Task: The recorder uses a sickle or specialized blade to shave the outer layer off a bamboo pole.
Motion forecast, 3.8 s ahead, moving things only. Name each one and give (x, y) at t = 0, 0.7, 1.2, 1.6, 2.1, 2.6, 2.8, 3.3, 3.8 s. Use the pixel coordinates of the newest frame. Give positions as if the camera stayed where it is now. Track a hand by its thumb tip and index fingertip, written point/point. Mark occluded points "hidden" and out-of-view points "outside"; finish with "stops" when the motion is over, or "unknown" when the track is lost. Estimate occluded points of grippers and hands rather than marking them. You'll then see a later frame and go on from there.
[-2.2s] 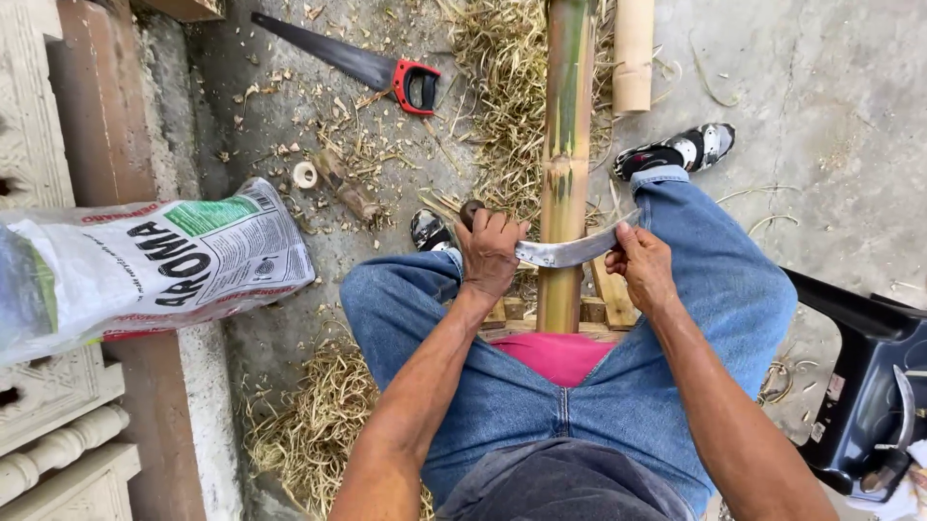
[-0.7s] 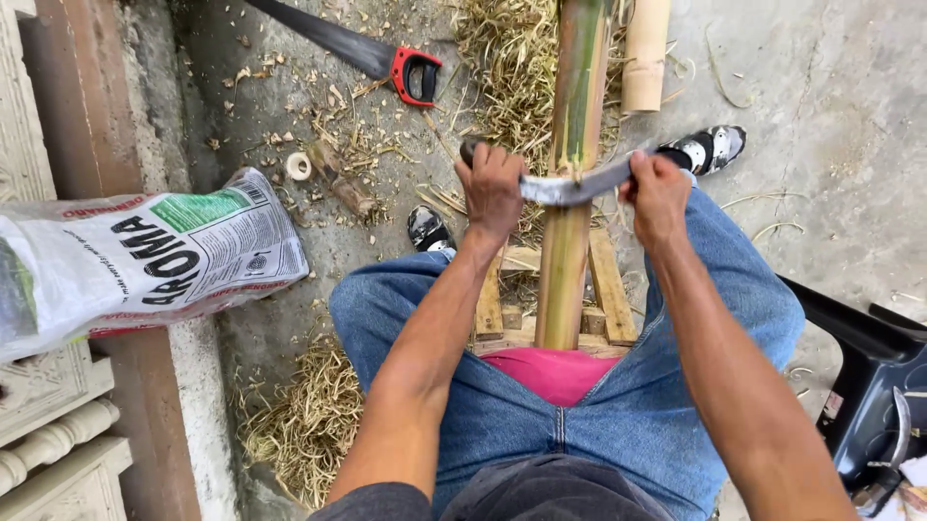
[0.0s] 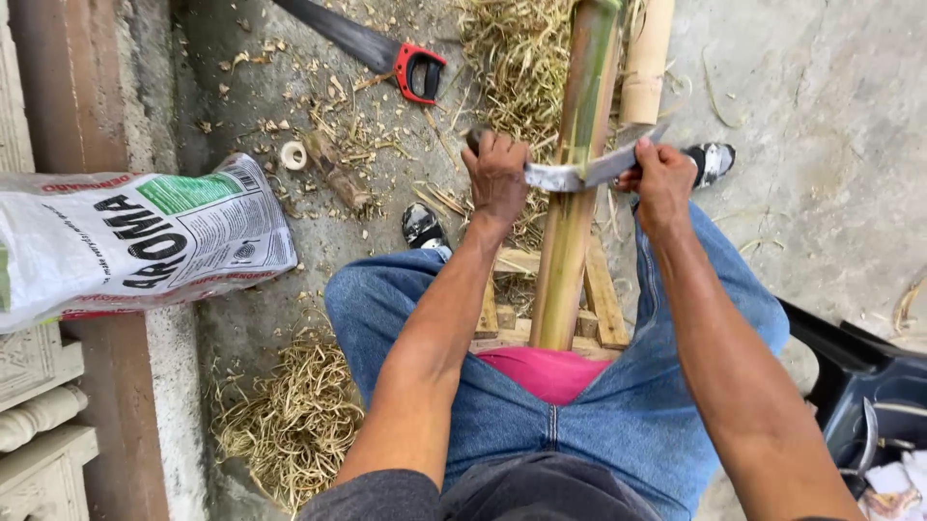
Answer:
curved sickle blade with dark handle: (568, 178) (570, 125) (561, 228) (563, 226) (571, 76) (566, 142) (565, 157) (568, 109) (568, 80)
left hand: (523, 155)/(523, 164) (527, 100)/(524, 112) (529, 187)/(520, 203) (527, 185)/(521, 194) (531, 42)/(526, 61) (536, 102)/(528, 114) (533, 118)/(527, 131) (532, 73)/(530, 86) (538, 37)/(529, 52)
right hand: (643, 147)/(630, 161) (647, 88)/(635, 103) (634, 208)/(621, 215) (632, 205)/(619, 211) (658, 40)/(646, 52) (645, 117)/(629, 128) (640, 134)/(626, 146) (647, 90)/(634, 104) (650, 54)/(637, 64)

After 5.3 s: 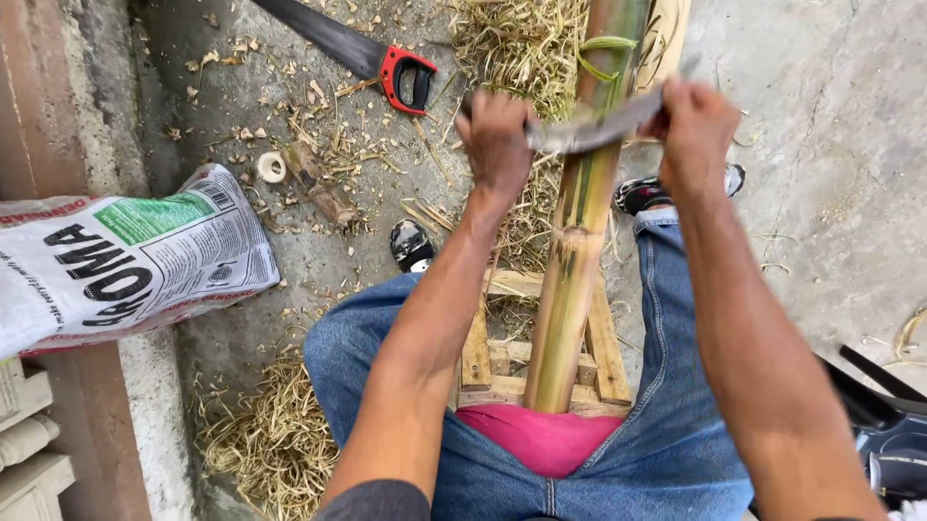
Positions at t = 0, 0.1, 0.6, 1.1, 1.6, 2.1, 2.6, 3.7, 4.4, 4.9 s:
curved sickle blade with dark handle: (572, 139) (582, 93) (563, 225) (574, 184) (586, 98) (572, 201) (509, 11) (411, 280) (435, 307) (432, 300)
green partly shaved bamboo pole: (578, 232) (578, 232) (578, 232) (578, 232) (578, 232) (578, 232) (578, 232) (610, 215) (597, 213) (598, 207)
left hand: (533, 105)/(528, 119) (537, 76)/(533, 95) (529, 192)/(521, 204) (535, 160)/(532, 169) (542, 61)/(538, 76) (533, 158)/(523, 172) (487, 36)/(486, 63) (383, 303)/(376, 300) (401, 323)/(390, 310) (400, 309)/(389, 301)
right hand: (670, 81)/(659, 99) (689, 32)/(671, 57) (655, 180)/(639, 192) (674, 136)/(659, 152) (695, 48)/(681, 67) (668, 175)/(651, 182) (711, 98)/(722, 92) (541, 340)/(600, 315) (529, 333)/(582, 312) (531, 320)/(587, 299)

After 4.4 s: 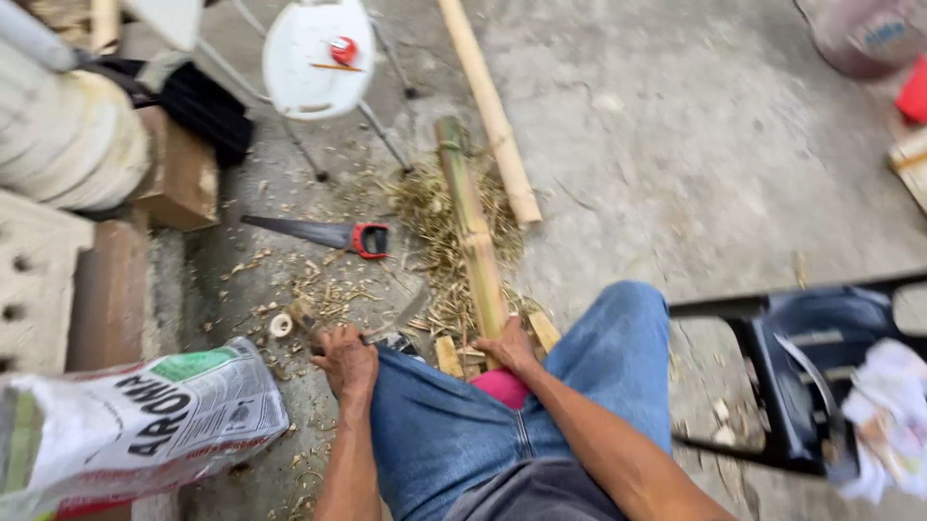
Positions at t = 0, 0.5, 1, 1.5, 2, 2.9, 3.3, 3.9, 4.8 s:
right hand: (474, 342)/(510, 321) (471, 330)/(508, 308) (469, 332)/(505, 311) (476, 328)/(491, 314) (475, 322)/(502, 308) stops

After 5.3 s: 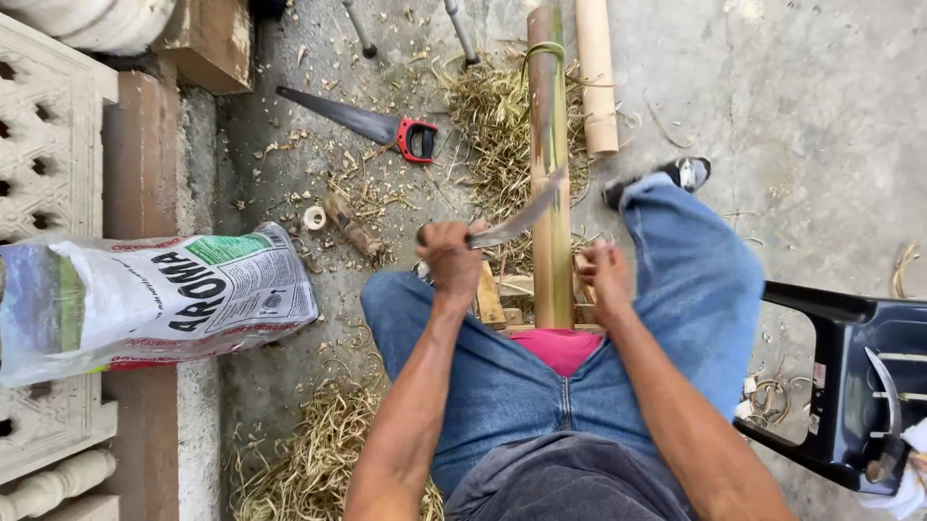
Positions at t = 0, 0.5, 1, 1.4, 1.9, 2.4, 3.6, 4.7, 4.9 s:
curved sickle blade with dark handle: (504, 232) (541, 260) (543, 259) (540, 228) (541, 222) (540, 236) (531, 207) (533, 230) (527, 200)
left hand: (482, 223)/(471, 240) (514, 227)/(507, 233) (513, 212)/(510, 222) (512, 192)/(510, 201) (514, 188)/(508, 199) (510, 194)/(507, 201) (498, 189)/(498, 196) (502, 214)/(497, 224) (495, 184)/(493, 192)
right hand: (600, 243)/(593, 248) (598, 240)/(592, 252) (600, 243)/(595, 256) (596, 207)/(591, 218) (596, 208)/(592, 219) (593, 218)/(588, 228) (584, 168)/(578, 183) (582, 187)/(577, 200) (580, 156)/(575, 174)

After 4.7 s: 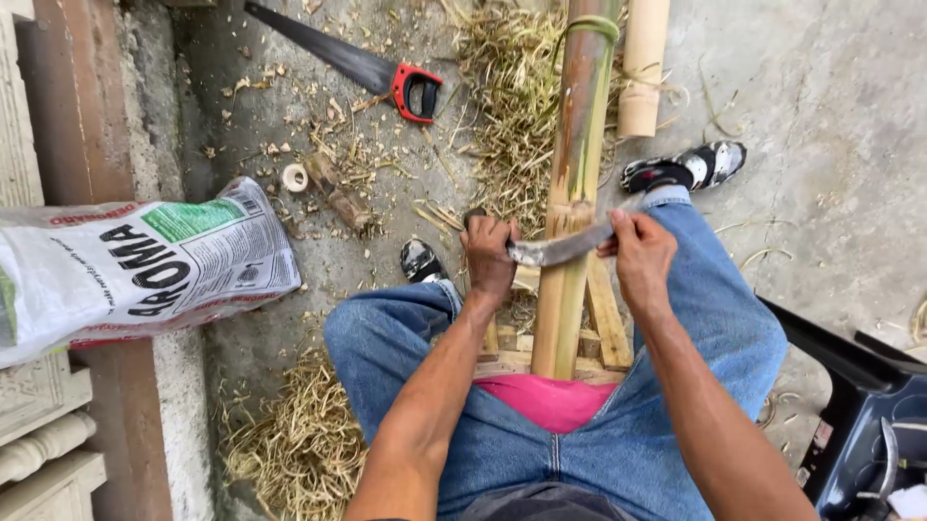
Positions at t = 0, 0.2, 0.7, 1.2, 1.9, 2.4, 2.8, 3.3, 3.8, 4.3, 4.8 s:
curved sickle blade with dark handle: (550, 252) (549, 218) (557, 158) (555, 207) (557, 215) (557, 199) (561, 118) (556, 165) (551, 148) (558, 204) (516, 20)
left hand: (517, 224)/(510, 235) (512, 192)/(510, 201) (518, 136)/(515, 148) (519, 175)/(517, 185) (524, 179)/(519, 192) (521, 164)/(516, 173) (523, 96)/(519, 111) (521, 144)/(519, 154) (516, 124)/(514, 137) (527, 164)/(519, 179) (482, 42)/(481, 64)
right hand: (618, 213)/(608, 224) (623, 175)/(611, 192) (636, 110)/(625, 128) (633, 171)/(620, 178) (631, 190)/(619, 201) (632, 173)/(617, 181) (641, 97)/(629, 110) (639, 124)/(626, 138) (634, 98)/(624, 116) (637, 185)/(624, 187) (708, 82)/(698, 77)

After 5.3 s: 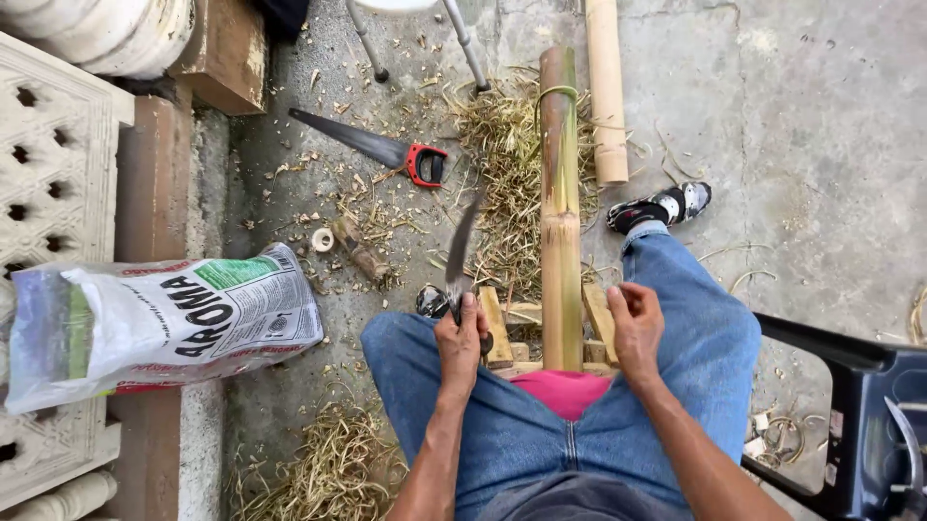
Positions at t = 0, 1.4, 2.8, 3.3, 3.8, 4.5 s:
curved sickle blade with dark handle: (455, 275) (525, 228) (487, 293) (538, 287) (572, 321) (568, 301)
left hand: (467, 298)/(481, 317) (525, 245)/(519, 264) (504, 305)/(497, 310) (528, 306)/(529, 324) (558, 341)/(547, 338) (529, 311)/(534, 298)
right hand: (613, 295)/(625, 292) (588, 198)/(594, 189) (538, 340)/(573, 309) (617, 262)/(623, 276) (612, 268)/(608, 291) (619, 267)/(608, 285)

